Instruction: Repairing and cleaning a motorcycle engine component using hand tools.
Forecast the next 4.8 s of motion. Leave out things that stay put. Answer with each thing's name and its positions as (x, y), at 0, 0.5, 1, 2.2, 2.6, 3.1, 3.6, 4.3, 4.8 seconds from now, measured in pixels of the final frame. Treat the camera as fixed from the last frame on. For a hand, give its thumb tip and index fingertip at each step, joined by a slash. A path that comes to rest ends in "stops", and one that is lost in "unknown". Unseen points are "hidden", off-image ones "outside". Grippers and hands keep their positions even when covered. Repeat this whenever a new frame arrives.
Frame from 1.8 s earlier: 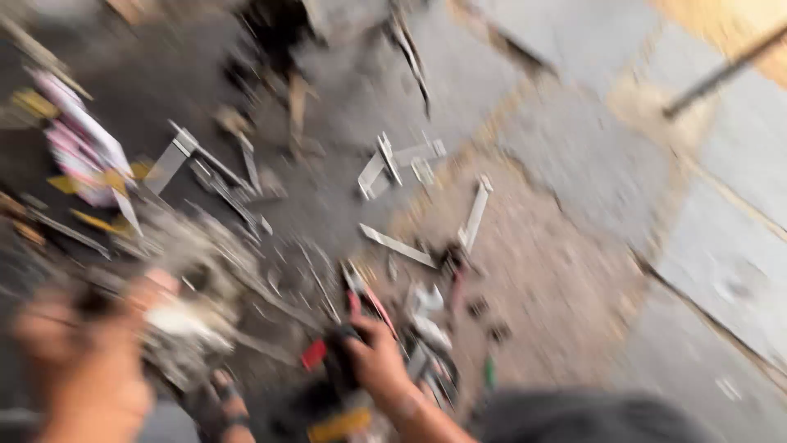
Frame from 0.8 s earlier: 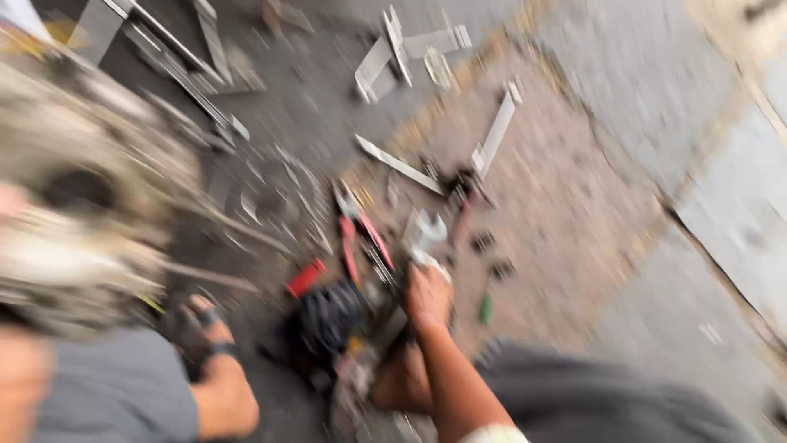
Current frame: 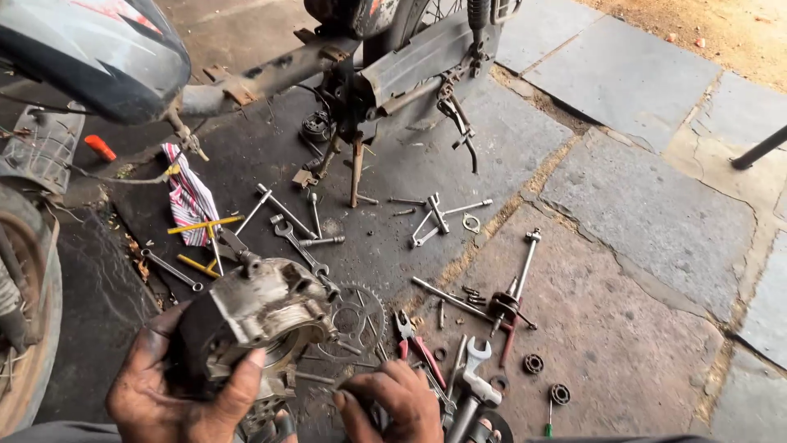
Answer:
aluminium crankcase half with studs: (261, 332) (264, 349) (268, 341) (270, 332) (262, 340) (258, 339) (278, 343) (275, 344) (274, 336)
thin metal scraper blade: (332, 386) (327, 399) (321, 390) (314, 377) (310, 383) (306, 383) (322, 372) stops
left hand: (251, 355)/(216, 302) (223, 351)/(218, 307) (234, 359)/(213, 309) (238, 352)/(215, 299) (229, 375)/(205, 313) (223, 372)/(202, 304) (253, 349)/(237, 311) (248, 343)/(237, 316) (243, 343)/(234, 305)
right hand: (343, 400)/(353, 388) (344, 415)/(346, 400) (341, 402)/(344, 391) (333, 400)/(335, 384) (329, 409)/(331, 387) (326, 407)/(329, 392) (339, 392)/(343, 381) (340, 389)/(341, 375) (346, 392)/(343, 373)

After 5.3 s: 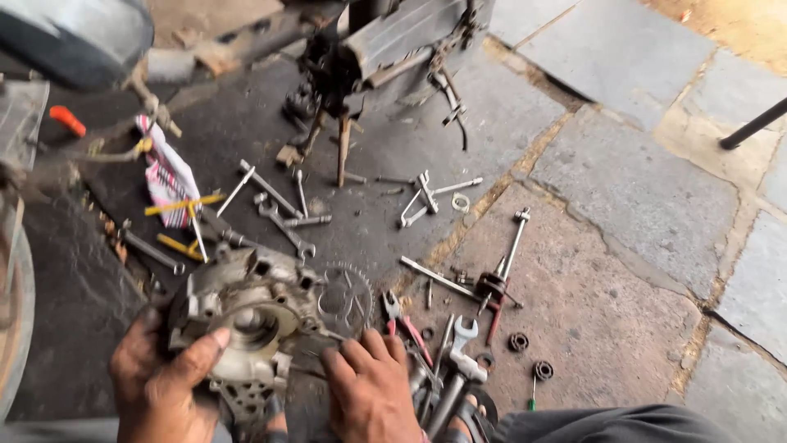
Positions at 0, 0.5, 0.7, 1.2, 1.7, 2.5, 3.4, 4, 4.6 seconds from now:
aluminium crankcase half with studs: (246, 327) (259, 335) (269, 333) (267, 338) (265, 337) (261, 325) (315, 302) stops
thin metal scraper blade: (310, 357) (323, 339) (320, 337) (320, 342) (317, 351) (379, 308) (431, 300) (418, 303) (365, 354)
dark grey rag: hidden hidden hidden hidden hidden (366, 409) (366, 409) (383, 408) (315, 419)
left hand: (213, 337)/(207, 297) (215, 323)/(222, 315) (224, 321)/(233, 313) (215, 324)/(224, 323) (221, 323)/(226, 322) (236, 315)/(231, 302) (295, 297)/(278, 310) (375, 425)/(366, 422) (302, 375)/(312, 349)
right hand: (329, 378)/(326, 356) (337, 358)/(338, 347) (330, 357)/(332, 343) (328, 357)/(333, 346) (322, 370)/(321, 357) (369, 330)/(372, 331) (431, 309)/(430, 314) (424, 318)/(419, 313) (370, 369)/(364, 375)

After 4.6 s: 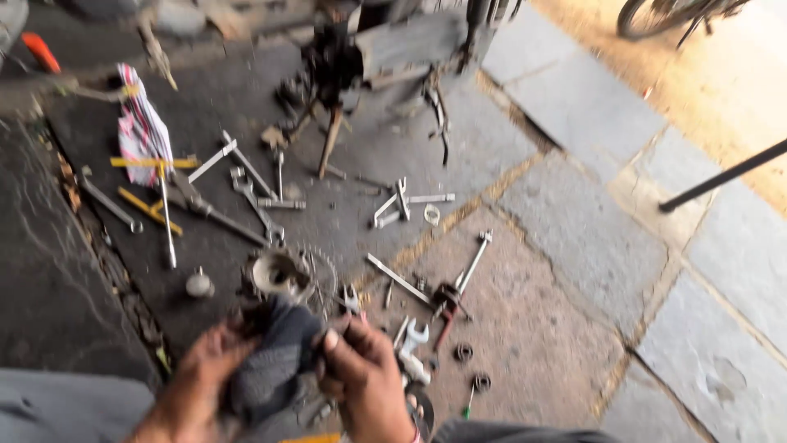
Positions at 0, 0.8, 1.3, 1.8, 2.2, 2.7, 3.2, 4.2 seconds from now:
thin metal scraper blade: (326, 322) (331, 340) (333, 350) (330, 352) (327, 354) (324, 356) (361, 336) (426, 299)
dark grey rag: (275, 363) (264, 357) (264, 352) (304, 363) (289, 371) (276, 363) (277, 386) (256, 390)
left hand: (259, 337)/(272, 316) (275, 328)/(278, 319) (237, 316)/(252, 310) (294, 355)/(302, 332) (302, 342)/(293, 339) (260, 333)/(273, 327) (282, 349)/(281, 351) (323, 299)/(339, 274)
right hand: (328, 337)/(321, 342) (290, 363)/(284, 354) (334, 372)/(330, 374) (320, 380)/(317, 377) (312, 386)/(316, 375) (329, 373)/(321, 380) (327, 405)/(323, 399) (428, 316)/(419, 316)

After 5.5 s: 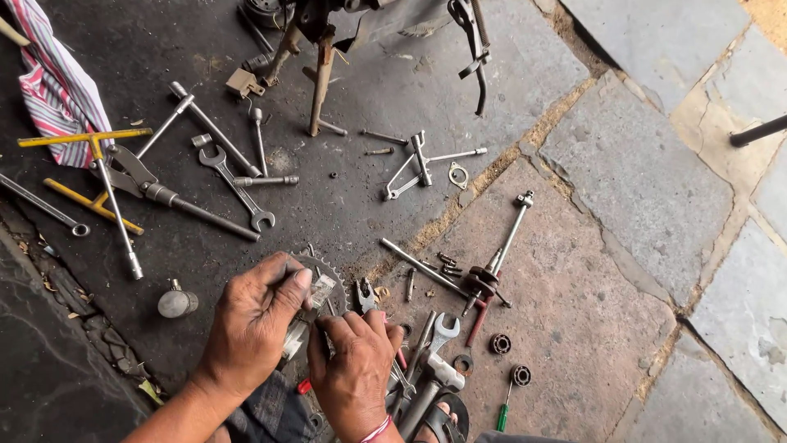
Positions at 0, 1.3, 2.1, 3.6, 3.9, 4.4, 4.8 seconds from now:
aluminium crankcase half with studs: (301, 314) (294, 318) (297, 314) (286, 310) (284, 306) (277, 296) (293, 312)
thin metal scraper blade: (326, 314) hidden hidden (287, 312) hidden hidden hidden
left hand: (305, 275)/(309, 296) (303, 280)/(309, 298) (306, 276)/(312, 296) (292, 257)/(295, 279) (289, 253)/(294, 276) (284, 235)/(289, 259) (292, 257)/(296, 279)
right hand: (312, 334)/(318, 327) (291, 355)/(294, 353) (304, 347)/(307, 353) (291, 345)/(295, 346) (288, 348)/(292, 350) (292, 338)/(292, 335) (300, 358)/(299, 351)

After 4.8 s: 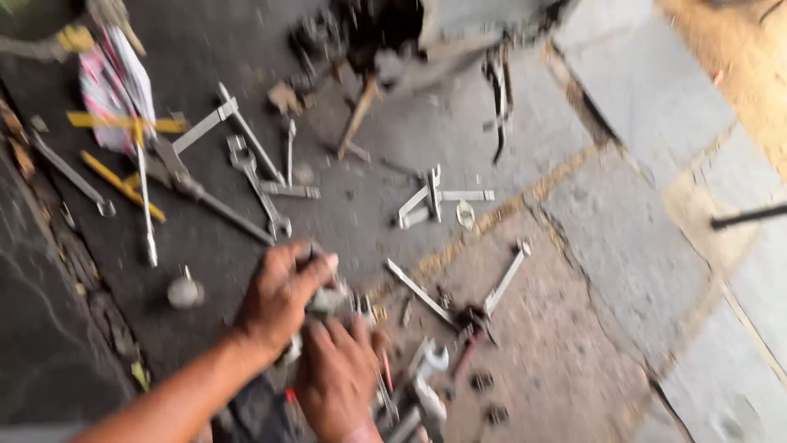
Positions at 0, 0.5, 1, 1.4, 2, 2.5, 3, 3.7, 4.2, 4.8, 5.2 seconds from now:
aluminium crankcase half with studs: (314, 314) (316, 303) (313, 297) (317, 307) (319, 314) (316, 316) (315, 320) (312, 304) (300, 305) (302, 327) (299, 320)
left hand: (328, 265)/(327, 284) (325, 256)/(326, 274) (324, 240)/(325, 259) (328, 257)/(328, 278) (332, 262)/(332, 284) (327, 261)/(329, 283) (324, 262)/(326, 283) (321, 258)/(325, 276) (313, 244)/(318, 264) (311, 259)/(315, 276) (306, 250)/(311, 264)
right hand: (313, 358)/(314, 351) (316, 344)/(318, 341) (317, 338)/(319, 336) (318, 346)/(319, 346) (317, 325)/(321, 325) (317, 327)/(321, 329) (318, 326)/(321, 331) (310, 333)/(313, 335) (307, 338)/(308, 337) (310, 346)/(310, 339) (316, 344)/(315, 336)

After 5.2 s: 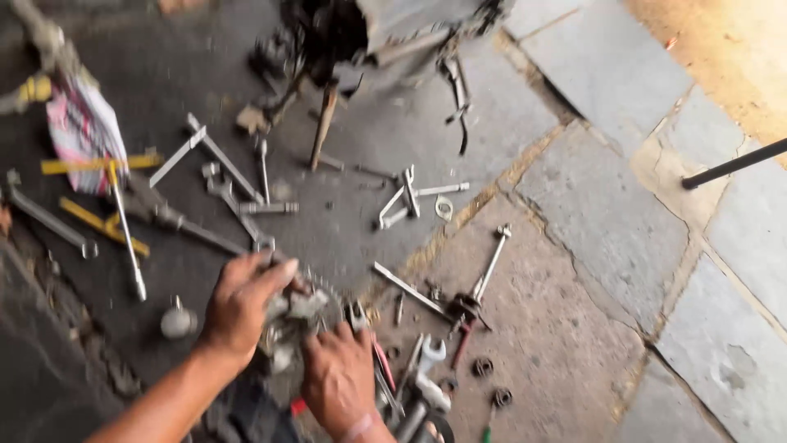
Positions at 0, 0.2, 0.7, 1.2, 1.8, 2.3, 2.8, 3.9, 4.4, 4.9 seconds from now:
aluminium crankcase half with studs: (290, 326) (291, 323) (284, 311) (276, 319) (281, 324) stops
thin metal scraper blade: hidden (300, 319) (294, 291) (286, 299) (293, 317) (293, 320) (290, 318) (301, 318) (299, 312) (298, 320)
left hand: (291, 259)/(297, 272) (286, 259)/(295, 266) (282, 259)/(292, 265) (277, 259)/(283, 266) (271, 267)/(279, 275) (269, 264)/(279, 270) (267, 262)/(277, 271) (274, 263)/(282, 273) (282, 260)/(289, 272) (279, 263)/(285, 279)
right hand: (310, 348)/(308, 341) (309, 335)/(311, 334) (299, 344)/(298, 335) (295, 345)/(297, 343) (279, 355)/(283, 352) (275, 360)/(278, 354) (278, 357)/(280, 354) (277, 359)/(279, 353) (284, 359)/(291, 359) (286, 367)/(292, 368)

